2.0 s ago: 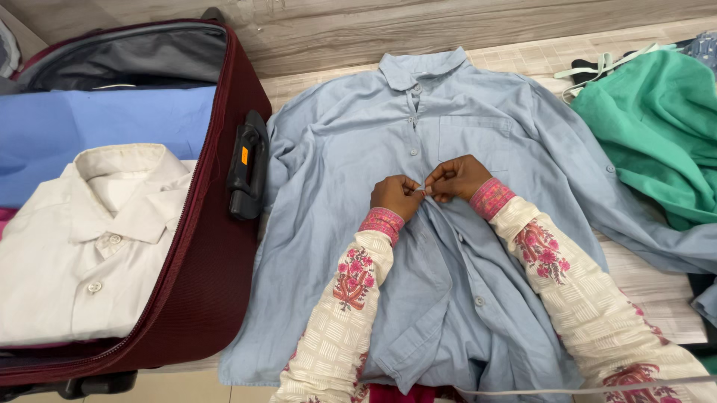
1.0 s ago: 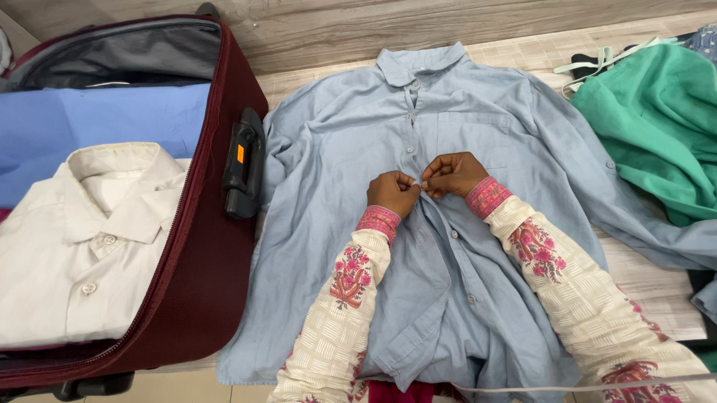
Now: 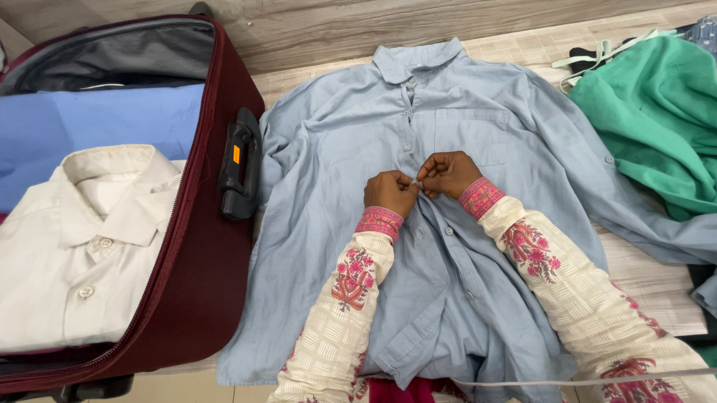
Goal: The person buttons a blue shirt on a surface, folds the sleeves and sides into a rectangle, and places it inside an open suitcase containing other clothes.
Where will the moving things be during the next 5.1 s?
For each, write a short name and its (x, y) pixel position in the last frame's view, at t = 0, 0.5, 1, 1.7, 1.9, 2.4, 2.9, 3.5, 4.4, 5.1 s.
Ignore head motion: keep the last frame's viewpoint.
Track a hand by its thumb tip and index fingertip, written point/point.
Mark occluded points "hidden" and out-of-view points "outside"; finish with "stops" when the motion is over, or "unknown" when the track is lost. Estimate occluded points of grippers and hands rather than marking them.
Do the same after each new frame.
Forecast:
left hand: (416, 186)/(410, 187) (419, 183)/(412, 185) (417, 182)/(413, 182) (421, 186)/(414, 185) (420, 186)/(414, 185) (424, 187)/(415, 183) (412, 188)/(412, 190) (417, 196)/(387, 157) (401, 170)/(397, 168) (400, 193)/(395, 185)
right hand: (423, 183)/(422, 179) (424, 182)/(423, 176) (422, 181)/(424, 176) (425, 182)/(424, 176) (425, 181)/(423, 175) (424, 181)/(422, 172) (425, 184)/(423, 173) (433, 200)/(433, 170) (425, 156)/(432, 129) (422, 188)/(421, 188)

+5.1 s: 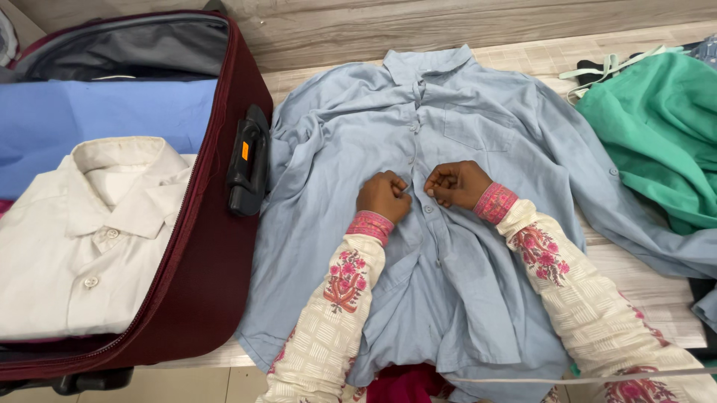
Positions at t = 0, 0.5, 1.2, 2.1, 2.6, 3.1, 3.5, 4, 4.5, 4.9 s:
left hand: (406, 197)/(402, 188) (417, 208)/(398, 201) (404, 192)/(397, 192) (408, 213)/(403, 196) (406, 207)/(402, 197) (405, 207)/(400, 192) (403, 204)/(397, 193) (403, 204)/(395, 208) (405, 201)/(400, 207) (405, 203)/(401, 207)
right hand: (429, 192)/(428, 192) (430, 221)/(424, 206) (427, 190)/(426, 184) (415, 202)/(411, 192) (416, 209)/(413, 201) (412, 207)/(409, 197) (415, 209)/(406, 198) (415, 205)/(409, 196) (414, 207)/(410, 196) (416, 208)/(415, 202)

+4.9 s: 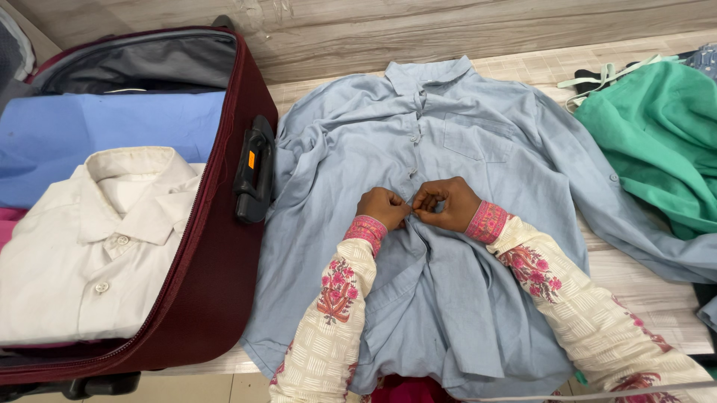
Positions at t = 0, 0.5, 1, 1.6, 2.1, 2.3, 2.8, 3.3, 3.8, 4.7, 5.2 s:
light blue button-up shirt: (419, 209) (419, 209) (419, 209) (419, 209) (419, 208) (419, 208) (419, 206) (419, 206) (419, 205) (425, 209) (421, 195)
left hand: (408, 209)/(404, 213) (407, 207)/(404, 209) (406, 209)/(404, 207) (410, 209)/(407, 205) (412, 205)/(405, 209) (403, 203)/(404, 200) (407, 197)/(411, 196) (413, 203)/(411, 198) (414, 206)/(410, 201) (419, 206)/(408, 175) (405, 167)/(407, 147)
right hand: (419, 214)/(418, 207) (417, 213)/(417, 207) (418, 213)/(418, 208) (415, 215)/(401, 196) (417, 210)/(416, 205) (413, 210)/(416, 204) (418, 200)/(419, 194) (421, 196)/(420, 191) (416, 203)/(418, 196) (449, 197)/(444, 179) (442, 172)/(438, 144)

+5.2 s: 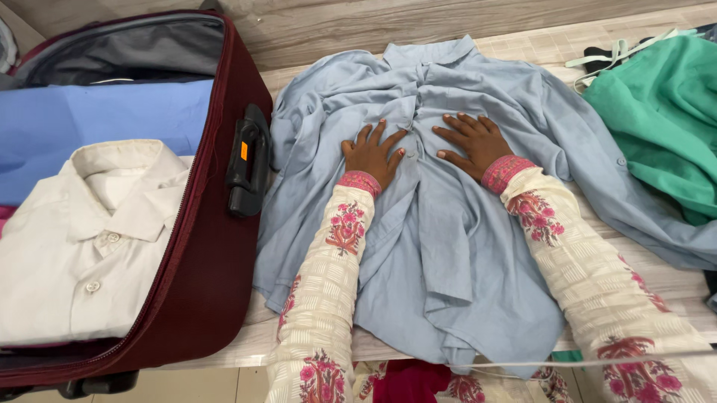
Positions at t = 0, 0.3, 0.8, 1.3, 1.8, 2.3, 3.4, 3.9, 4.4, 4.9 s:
left hand: (401, 153)/(403, 132) (373, 152)/(379, 148) (408, 205)/(397, 200) (406, 208)/(395, 207) (413, 208)/(403, 206) (414, 206)/(405, 208) (409, 202)/(406, 199) (411, 201)/(409, 202) (408, 205)/(408, 206) (408, 209)/(411, 210)
right hand: (439, 158)/(434, 128) (440, 152)/(439, 126) (442, 183)/(442, 178) (470, 227)/(471, 223) (430, 230)/(416, 220) (459, 207)/(448, 195) (417, 221)/(412, 214) (418, 216)/(414, 209) stops

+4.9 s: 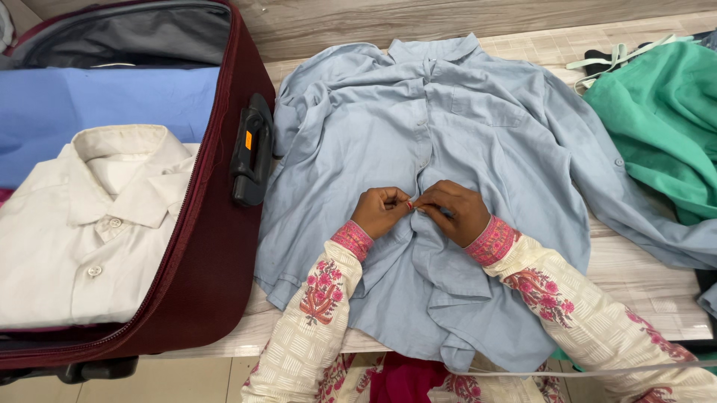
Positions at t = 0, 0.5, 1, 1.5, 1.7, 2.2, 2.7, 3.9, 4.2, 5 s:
light blue button-up shirt: (422, 182) (423, 182) (423, 183) (423, 182) (422, 182) (422, 182) (420, 188) (437, 245) (431, 241) (431, 231)
left hand: (409, 205)/(412, 206) (416, 213)/(414, 207) (418, 208)/(412, 207) (413, 201)/(414, 204) (410, 202)/(412, 206) (411, 195)/(411, 196) (397, 194)/(377, 160) (429, 279)/(405, 233) (457, 333)/(456, 285) (466, 324)/(474, 280)
right hand: (422, 208)/(418, 202) (421, 211)/(422, 204) (423, 209)/(419, 199) (423, 205)/(422, 199) (424, 205)/(423, 198) (438, 203)/(425, 202) (427, 196)/(435, 154) (482, 273)/(483, 222) (477, 283)/(477, 230) (426, 118)/(422, 97)

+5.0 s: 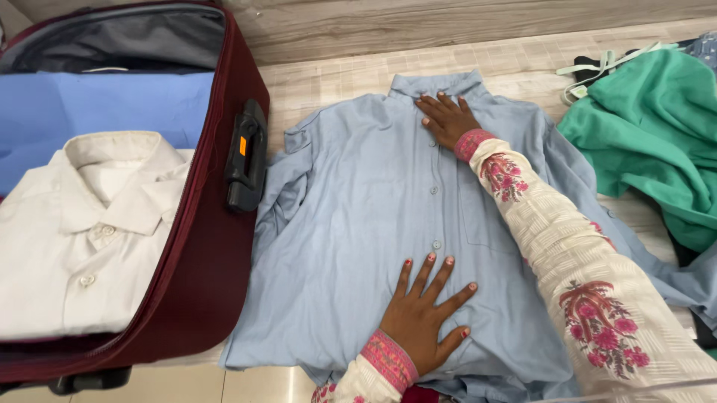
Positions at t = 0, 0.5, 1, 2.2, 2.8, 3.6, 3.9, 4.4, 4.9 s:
light blue button-up shirt: (431, 235) (437, 241) (436, 246) (439, 291) (438, 276) (436, 274) (434, 267) (439, 283) (407, 338)
left hand: (468, 330)/(475, 285) (458, 380)/(477, 343) (470, 352)/(475, 304) (386, 308)/(359, 285) (414, 121)/(409, 148) (420, 135)/(410, 131) (446, 154)/(421, 124) (436, 181)/(428, 169) (410, 271)/(412, 257)
right hand: (424, 121)/(419, 101) (438, 114)/(431, 97) (439, 193)/(431, 151) (483, 207)/(493, 192) (465, 135)/(469, 139) (481, 141)/(492, 129) (498, 142)/(535, 115) (535, 160)/(557, 151) (434, 351)/(413, 325)

